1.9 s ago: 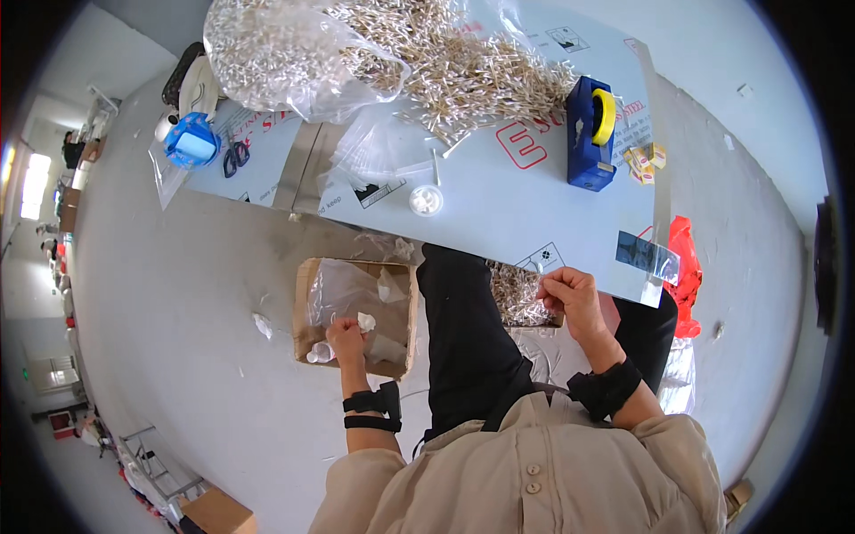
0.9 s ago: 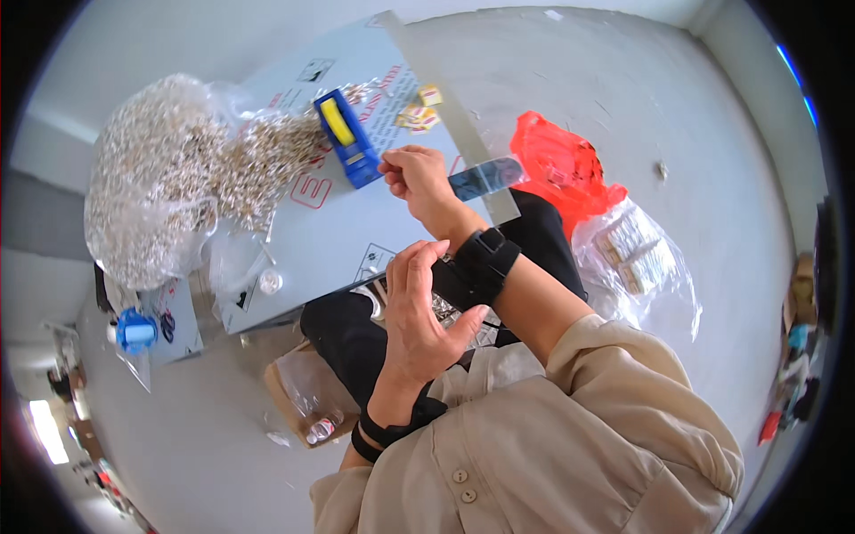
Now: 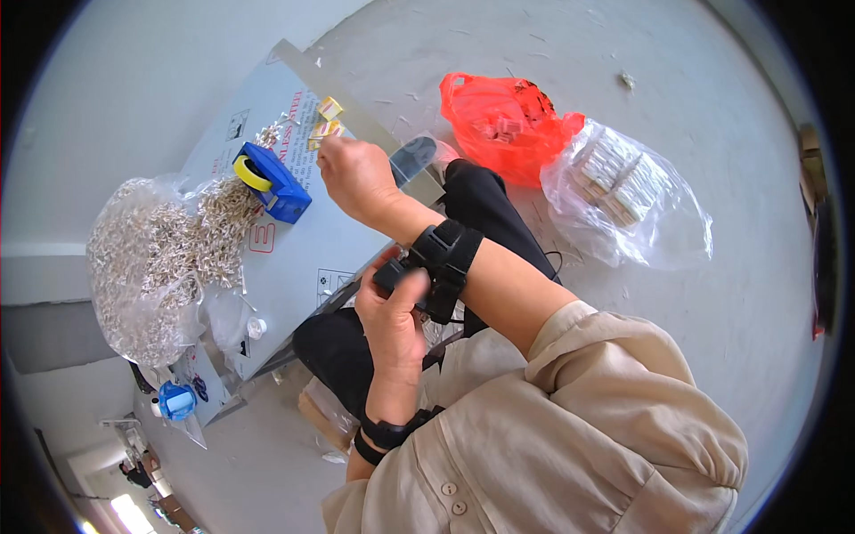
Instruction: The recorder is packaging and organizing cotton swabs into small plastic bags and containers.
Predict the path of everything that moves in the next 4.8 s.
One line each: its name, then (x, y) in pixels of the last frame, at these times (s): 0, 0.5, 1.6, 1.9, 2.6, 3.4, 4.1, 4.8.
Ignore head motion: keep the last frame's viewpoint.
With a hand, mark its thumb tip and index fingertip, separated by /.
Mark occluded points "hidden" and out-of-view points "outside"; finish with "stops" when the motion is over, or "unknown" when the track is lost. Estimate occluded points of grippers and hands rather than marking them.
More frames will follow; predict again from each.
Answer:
single cotton swab: hidden hidden hidden hidden hidden (294, 282) (305, 296) (340, 282)
left hand: (421, 272)/(398, 248) (428, 262)/(409, 243) (441, 263)/(414, 244) (455, 247)/(441, 229) (439, 247)/(431, 232) (255, 309)/(268, 280) (285, 307)/(264, 301) (267, 326)/(257, 319)
right hand: (325, 162)/(330, 161) (343, 150)/(345, 150) (383, 112)/(381, 117) (374, 111)/(374, 113) (391, 127)/(395, 143) (302, 263)/(300, 276) (309, 298)/(311, 299) (339, 277)/(341, 280)

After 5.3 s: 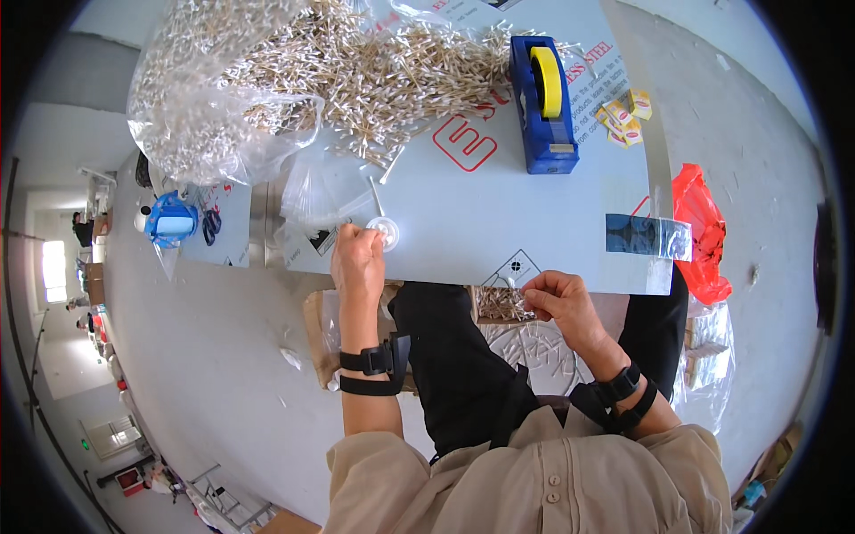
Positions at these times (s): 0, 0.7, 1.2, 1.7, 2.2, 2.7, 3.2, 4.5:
blue tape dispenser with yellow tape: (544, 104) (544, 104) (544, 104) (544, 104) (548, 106) (535, 108) (539, 112) (323, 438)
single cotton swab: (517, 288) (530, 292) (521, 273) (563, 293) (593, 298) (617, 301) (613, 296) hidden
left hand: (377, 238)/(375, 235) (330, 162)/(329, 154) (303, 154)/(302, 156) (301, 159)/(294, 149) (559, 114)/(490, 68) (551, 93)/(499, 31) (554, 98)/(496, 39) (321, 435)/(277, 428)
right hand: (528, 289)/(524, 292) (537, 291)/(533, 295) (527, 285)/(523, 288) (570, 343)/(569, 335) (705, 439)/(701, 420) (623, 311)/(620, 303) (622, 295)/(615, 294) (570, 340)/(564, 340)

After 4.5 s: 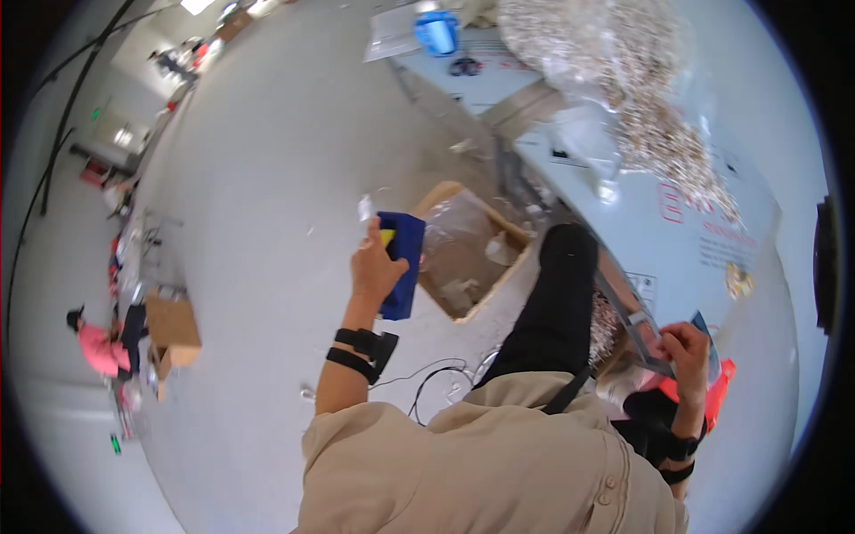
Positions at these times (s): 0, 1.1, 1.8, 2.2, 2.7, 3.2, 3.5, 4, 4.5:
blue tape dispenser with yellow tape: (397, 264) (382, 330) (423, 239) (428, 174) hidden hidden hidden hidden (478, 172)
left hand: (399, 260)/(372, 218) (386, 330)/(359, 299) (407, 258)/(390, 222) (410, 202)/(398, 171) (414, 170)/(413, 164) (469, 182)/(467, 178) (470, 192)/(467, 188) (420, 205)/(414, 202) (499, 145)/(498, 143)
right hand: (665, 335)/(660, 335) (656, 317)/(651, 319) (638, 298)/(633, 298) (633, 266)/(630, 263) (647, 274)/(657, 266) (645, 272)/(659, 276) (640, 271)/(658, 265) (647, 263)/(642, 265) (642, 247)/(642, 246)

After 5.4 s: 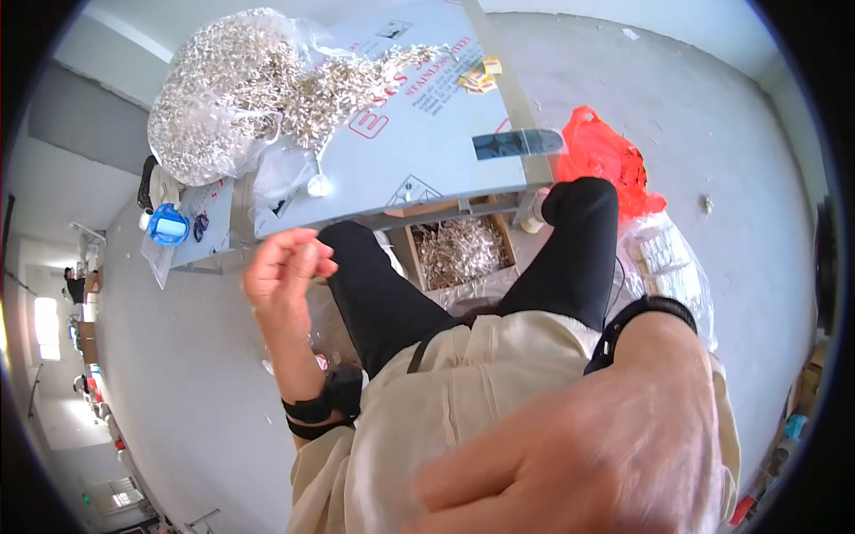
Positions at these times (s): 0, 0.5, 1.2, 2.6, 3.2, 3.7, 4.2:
left hand: (308, 244)/(312, 234) (413, 181)/(414, 182) (377, 177)/(417, 159) (357, 113)/(353, 101) (374, 135)/(371, 114) (369, 164)/(361, 148) (402, 204)/(392, 165)
right hand: (496, 488)/(488, 460) (558, 222)/(553, 220) (380, 201)/(375, 180) (445, 195)/(443, 201) (393, 187)/(393, 157) (436, 249)/(434, 244) (457, 193)/(457, 196)

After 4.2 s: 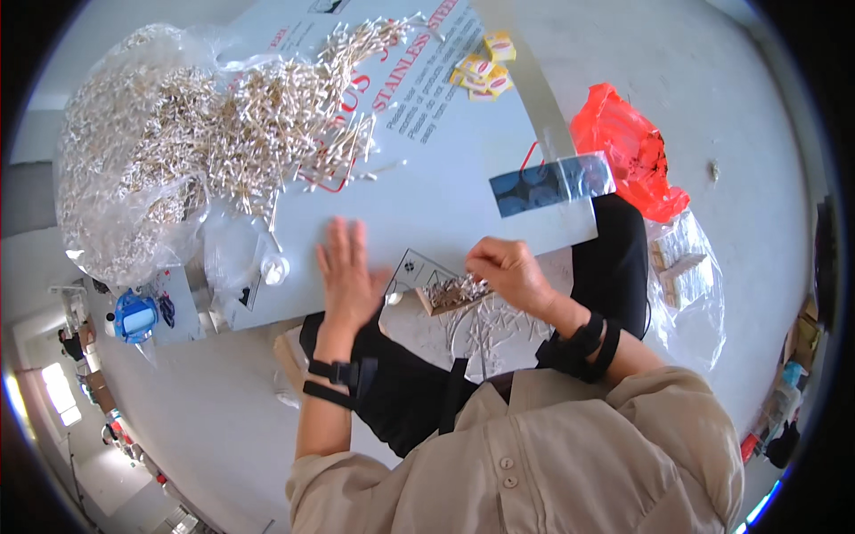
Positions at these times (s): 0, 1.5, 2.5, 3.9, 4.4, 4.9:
small bunch of cotton swabs: (342, 147) (406, 188) (376, 146) (371, 145) (431, 226) (430, 226)
left hand: (397, 276)/(373, 228) (409, 216)/(373, 184) (399, 206)/(377, 176) (394, 203)/(394, 194) (405, 157)/(386, 149) (378, 167)/(372, 171)
right hand: (471, 264)/(471, 267) (436, 157)/(452, 113) (459, 226)/(455, 189) (449, 229)/(449, 216) (449, 230)/(447, 198) (449, 225)/(447, 202)

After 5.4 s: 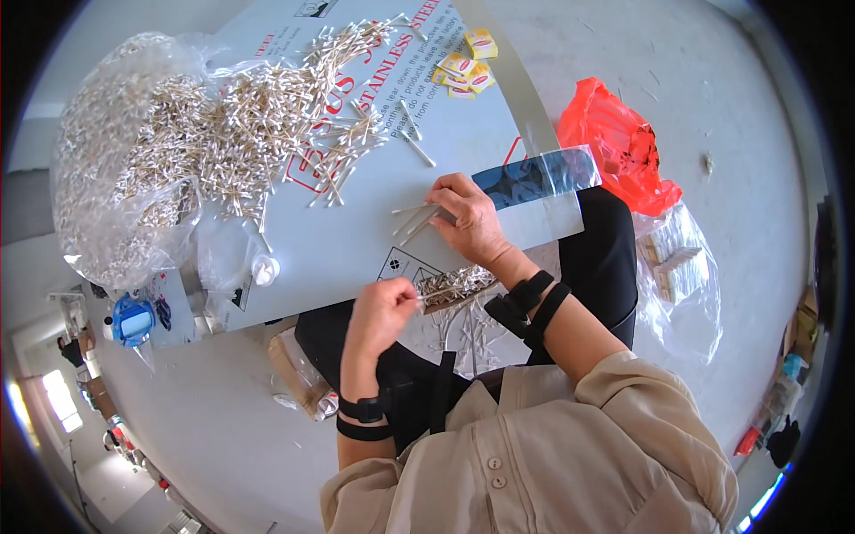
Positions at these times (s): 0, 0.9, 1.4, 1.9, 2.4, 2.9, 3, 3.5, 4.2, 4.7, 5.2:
small bunch of cotton swabs: (415, 219) (408, 212) (401, 212) (407, 210) (408, 208) (424, 203) (428, 207) (416, 201) (412, 196) (414, 196) (418, 191)
left hand: (414, 299)/(407, 299) (375, 204)/(369, 193) (327, 189)/(324, 178) (399, 263)/(396, 254) (377, 195)/(372, 179) (410, 201)/(397, 179) (428, 218)/(411, 183) (418, 208)/(392, 176) (456, 220)/(437, 175) (360, 176)/(359, 160) (443, 212)/(406, 170)
right hand: (439, 220)/(434, 202) (440, 217)/(437, 205) (434, 179)/(430, 174) (446, 209)/(446, 204) (438, 219)/(438, 212) (425, 160)/(436, 142) (420, 139)/(429, 120) (420, 180)/(422, 177) (445, 167)/(435, 154) (453, 161)/(438, 150) (460, 163)/(442, 155)

